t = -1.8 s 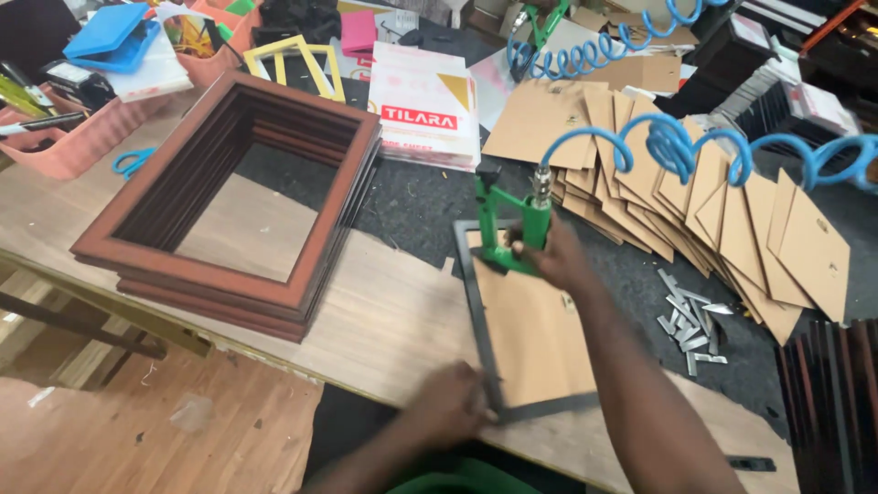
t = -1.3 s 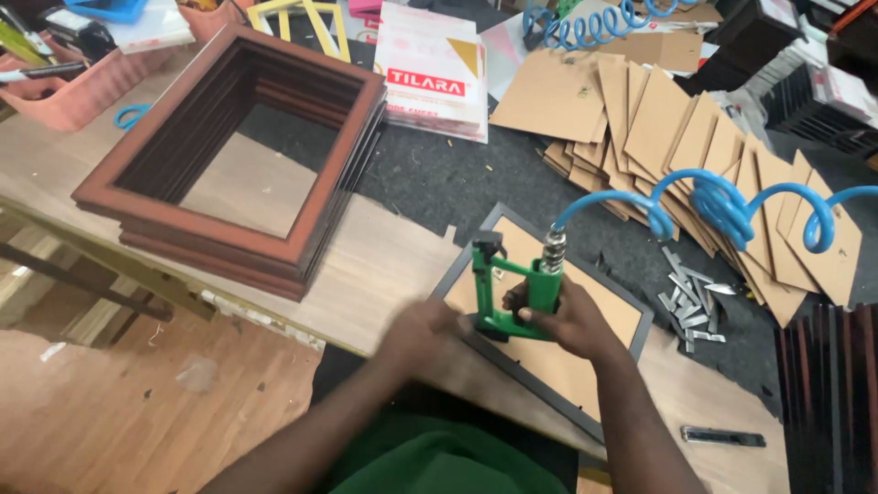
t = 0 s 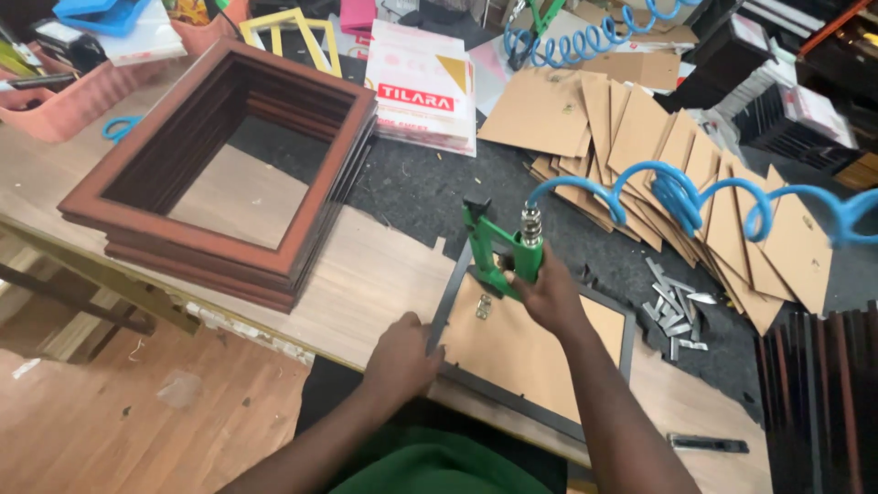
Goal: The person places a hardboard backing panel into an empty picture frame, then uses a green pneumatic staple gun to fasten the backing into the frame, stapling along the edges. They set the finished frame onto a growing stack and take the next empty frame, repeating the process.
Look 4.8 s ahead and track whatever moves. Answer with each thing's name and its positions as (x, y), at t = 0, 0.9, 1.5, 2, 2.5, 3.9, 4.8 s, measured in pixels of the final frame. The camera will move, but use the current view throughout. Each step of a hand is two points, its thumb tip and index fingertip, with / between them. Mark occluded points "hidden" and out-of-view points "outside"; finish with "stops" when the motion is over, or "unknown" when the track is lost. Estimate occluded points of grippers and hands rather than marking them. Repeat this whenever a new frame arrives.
green pneumatic staple gun: (503, 252) (805, 412) (537, 300) (485, 311) (508, 244) (473, 267) (502, 223)
picture frame with hardboard backing: (532, 338) (548, 315) (507, 311) (513, 304) (510, 310) (516, 321) (521, 322)
left hand: (445, 348)/(431, 339) (520, 241)/(499, 225) (444, 314)/(432, 305) (428, 336)/(431, 317) (424, 336)/(430, 318) (412, 312)/(414, 295) (412, 311)/(414, 297)
right hand: (507, 276)/(518, 245) (769, 431)/(812, 419) (537, 325)/(546, 302) (492, 336)/(499, 310) (514, 263)/(522, 234) (484, 295)/(493, 265) (503, 244)/(518, 214)

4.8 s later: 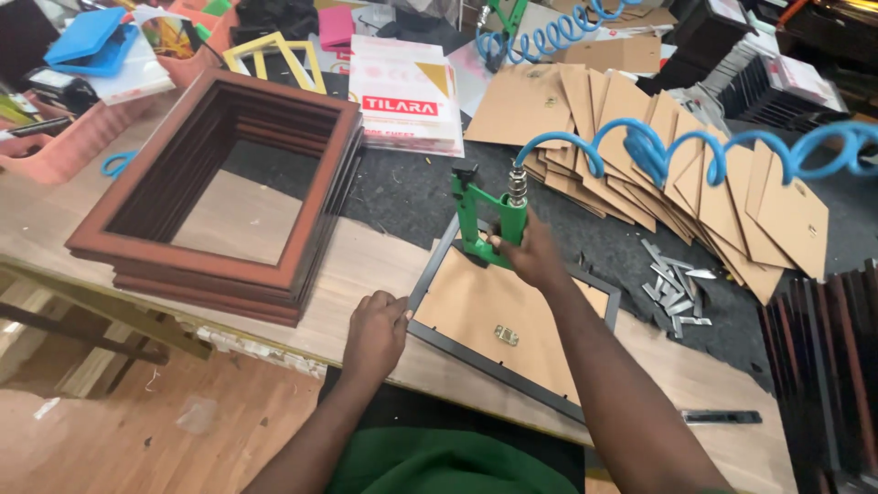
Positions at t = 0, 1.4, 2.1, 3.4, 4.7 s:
green pneumatic staple gun: (490, 221) (676, 363) stops
picture frame with hardboard backing: (513, 316) (523, 307) (620, 352) outside hidden
brown picture frame with black back: (219, 172) (219, 172) hidden hidden (496, 267)
left hand: (407, 314)/(409, 301) (442, 281)/(432, 254) (432, 254)/(433, 217) unknown
right hand: (493, 242)/(505, 211) (576, 359)/(601, 329) (821, 428)/(747, 380) outside (576, 318)/(554, 305)

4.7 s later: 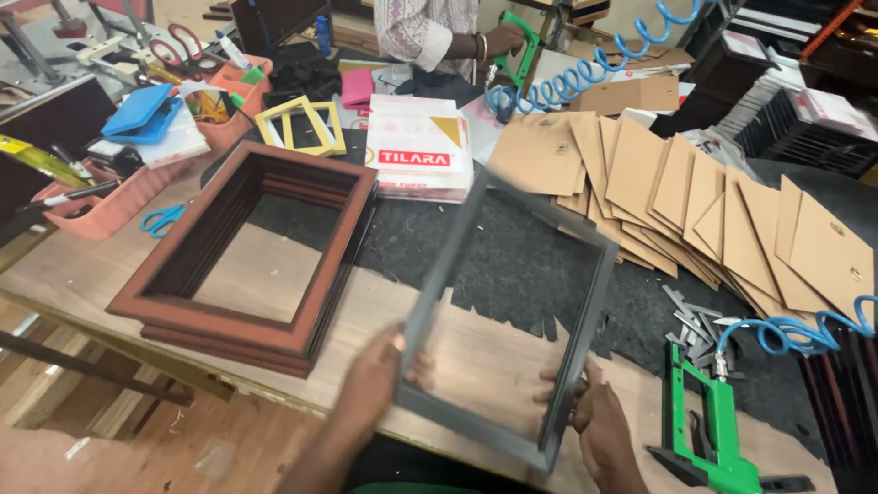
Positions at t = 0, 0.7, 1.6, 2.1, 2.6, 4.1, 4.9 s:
brown picture frame with black back: (508, 318) (486, 355) (486, 355) (486, 355) (486, 355) (486, 355) (477, 352)
TILARA plastic sheet: (416, 145) (416, 145) (422, 141) (458, 64) (509, 344) (464, 297) (483, 344)
left hand: (396, 337)/(408, 325) (469, 229)/(464, 210) (443, 195)/(468, 177) (430, 104)/(436, 82) (423, 380)/(408, 351) (481, 325)/(479, 290) (423, 334)/(419, 312)
right hand: (590, 372)/(568, 356) (579, 383)/(580, 379) (573, 397)/(573, 396) (575, 380)/(575, 380) (553, 376)/(569, 343) (478, 323)/(483, 289) (542, 380)/(550, 349)

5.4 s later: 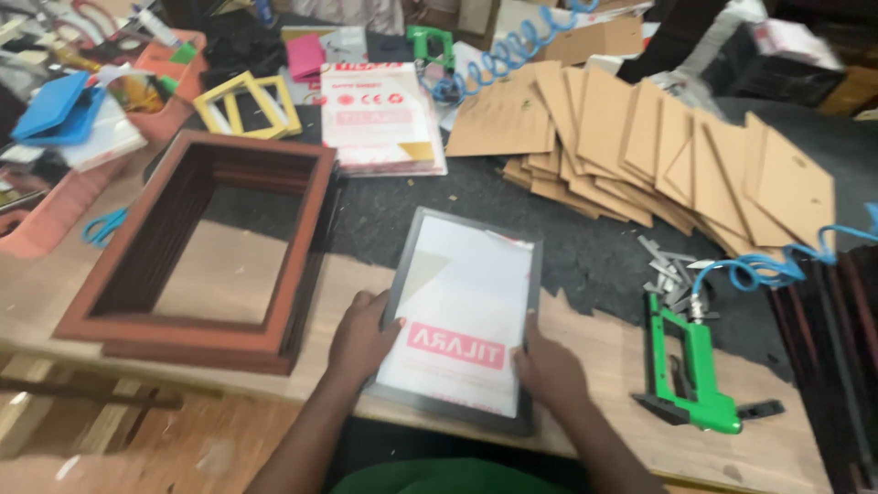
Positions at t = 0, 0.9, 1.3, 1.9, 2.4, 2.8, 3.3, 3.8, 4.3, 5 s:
green pneumatic staple gun: (683, 368) (683, 368) (683, 368) (683, 368) (683, 368) (677, 360) (689, 365) (547, 329) (465, 323) (493, 234)
brown picture frame with black back: (460, 318) (465, 304) (460, 326) (460, 327) (463, 323) (466, 323) (479, 321) (501, 315) stops
hardboard backing panel: (503, 114) (499, 114) (503, 155) (485, 321) (463, 326) (465, 326) (474, 327) (488, 323) (488, 313) (484, 310)
left hand: (401, 320)/(396, 293) (400, 300)/(391, 297) (397, 293)/(392, 289) (399, 302)/(397, 291) (398, 310)/(396, 297) (402, 375)/(390, 331) (415, 367)/(402, 323) (435, 365)/(420, 324) stops
right hand: (517, 352)/(531, 318) (527, 148)/(524, 152) (550, 210)/(543, 223) (545, 403)/(542, 428) (542, 403)/(553, 422) (692, 370)/(715, 363) (691, 371)/(687, 363) (558, 362)/(560, 333) (479, 350)/(480, 320) (503, 254)/(501, 230)

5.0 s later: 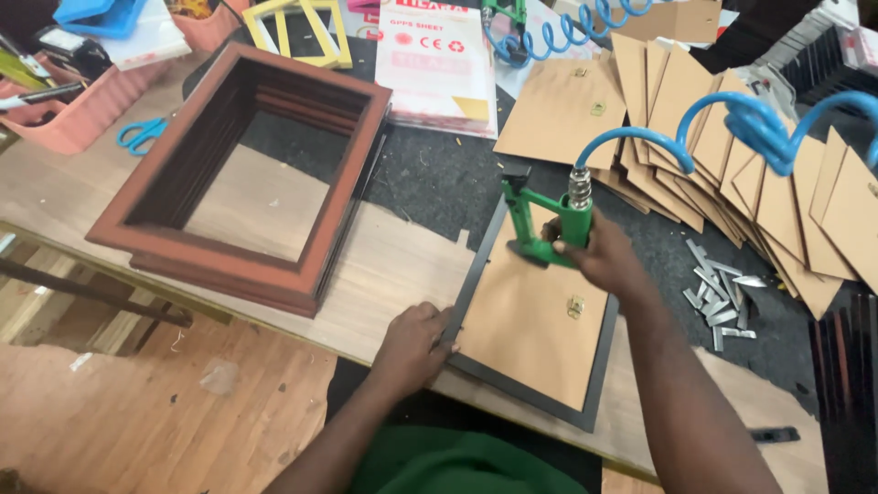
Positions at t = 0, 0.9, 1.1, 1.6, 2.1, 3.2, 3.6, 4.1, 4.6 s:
green pneumatic staple gun: (546, 224) (532, 320) (532, 296) (526, 241) (503, 260) (753, 352) (548, 311) (512, 304) (536, 224)
brown picture frame with black back: (538, 309) (543, 335) (544, 337) (546, 340) (551, 350) (521, 276) (531, 313) (537, 309) (533, 316)
hardboard backing panel: (538, 309) (543, 335) (544, 337) (546, 340) (551, 350) (521, 276) (531, 313) (537, 309) (533, 316)
left hand: (455, 348)/(453, 309) (518, 429)/(524, 417) (432, 322)/(430, 304) (434, 329)/(437, 309) (446, 358)/(437, 360) (469, 249)/(451, 252) (449, 316)/(445, 301) (440, 350)/(446, 328) (438, 347)/(445, 326)
right hand: (554, 247)/(557, 221) (539, 351)/(530, 326) (535, 332)/(534, 306) (530, 274)/(537, 244) (518, 293)/(523, 262) (725, 384)/(760, 362) (551, 342)/(552, 315) (523, 335)/(524, 307) (543, 248)/(546, 221)

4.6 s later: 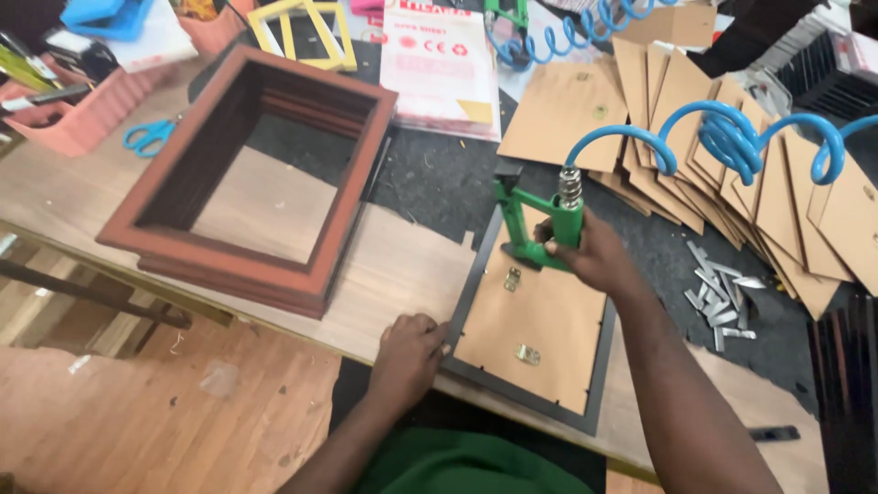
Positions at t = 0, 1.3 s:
green pneumatic staple gun: (539, 224) (513, 297)
brown picture frame with black back: (538, 316) (561, 330)
hardboard backing panel: (538, 316) (561, 330)
left hand: (444, 348)/(450, 326) (450, 328)/(451, 310)
right hand: (547, 248)/(550, 221) (517, 326)/(521, 298)

